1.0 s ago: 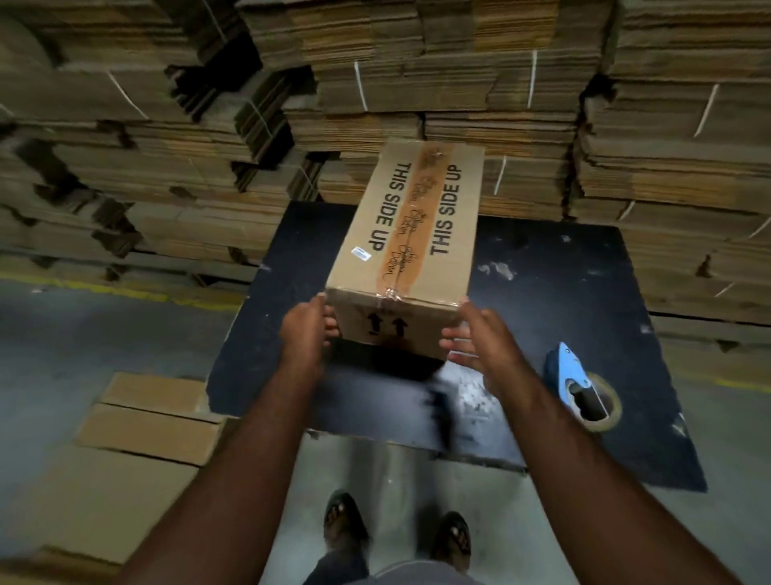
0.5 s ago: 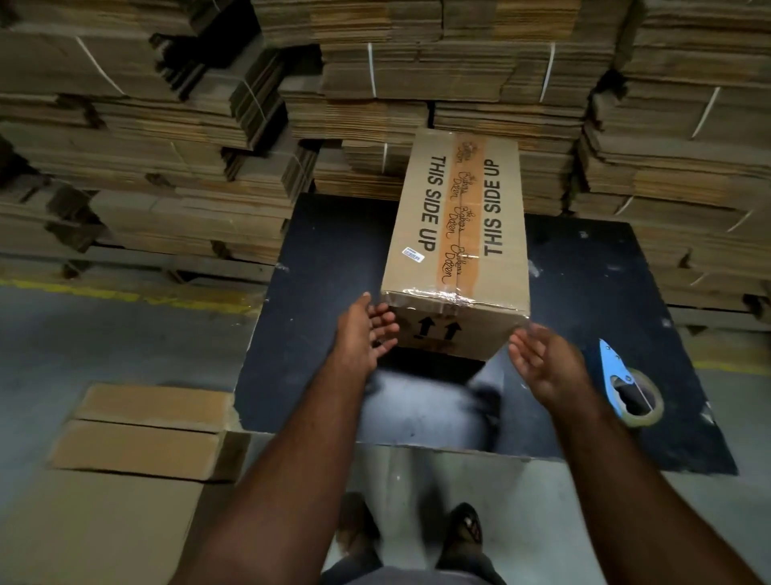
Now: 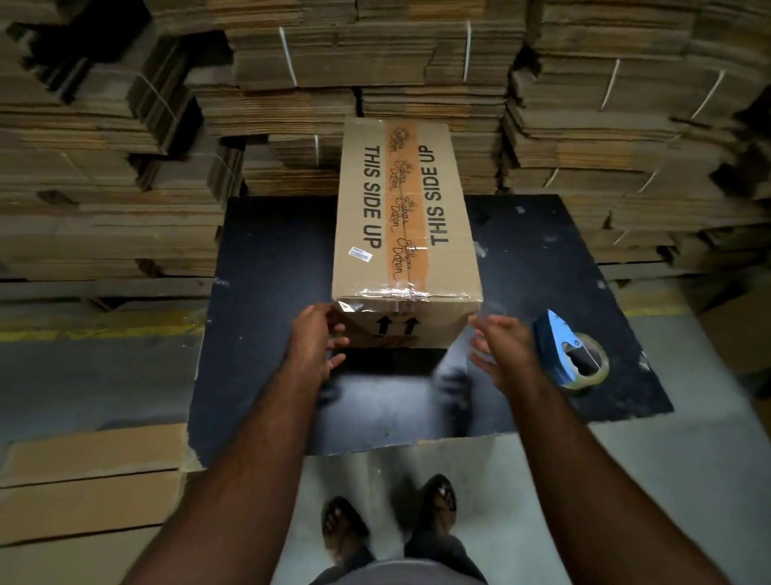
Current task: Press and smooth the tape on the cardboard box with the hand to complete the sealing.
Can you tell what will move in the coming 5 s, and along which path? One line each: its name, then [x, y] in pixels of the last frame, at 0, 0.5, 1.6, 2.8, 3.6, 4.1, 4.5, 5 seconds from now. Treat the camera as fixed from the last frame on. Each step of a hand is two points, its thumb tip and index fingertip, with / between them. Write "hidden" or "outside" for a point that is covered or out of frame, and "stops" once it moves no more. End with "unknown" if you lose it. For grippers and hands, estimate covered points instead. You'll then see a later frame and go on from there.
taped cardboard box printed THIS SIDE UP: [404, 229] [404, 222] [404, 220] [407, 224] [412, 223] [417, 227] [415, 226] [427, 237]
left hand: [334, 309]/[342, 312] [345, 310]/[335, 293] [349, 299]/[329, 265] [363, 306]/[362, 260] [419, 303]/[418, 271] [430, 305]/[420, 266] [411, 331]/[421, 276] [496, 315]/[491, 278]
right hand: [471, 320]/[482, 319] [351, 280]/[355, 247] [380, 329]/[357, 250] [395, 306]/[400, 263] [438, 298]/[439, 269] [458, 301]/[453, 271] [469, 319]/[458, 282] [518, 322]/[510, 296]

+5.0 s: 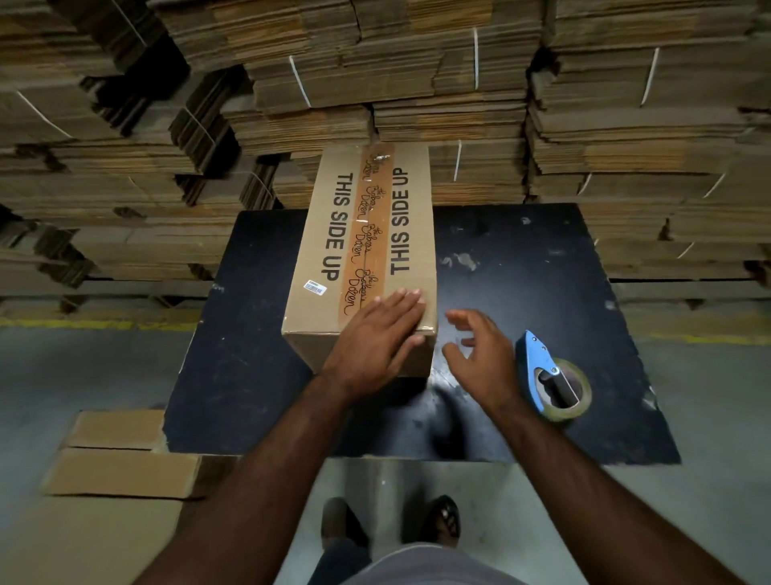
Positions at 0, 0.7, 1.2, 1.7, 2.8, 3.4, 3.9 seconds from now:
taped cardboard box printed THIS SIDE UP: [366, 251] [371, 250] [369, 251] [369, 250] [356, 247] [358, 256] [368, 281]
left hand: [419, 333]/[422, 295] [443, 337]/[428, 299] [410, 363]/[422, 298] [385, 366]/[393, 301] [331, 303]/[314, 273] [306, 300]/[295, 285] [320, 340]/[319, 315]
right hand: [450, 342]/[450, 314] [459, 358]/[440, 330] [441, 318]/[429, 319] [430, 306]/[426, 304] [388, 304]/[425, 278] [414, 307]/[426, 305] [423, 340]/[440, 323]

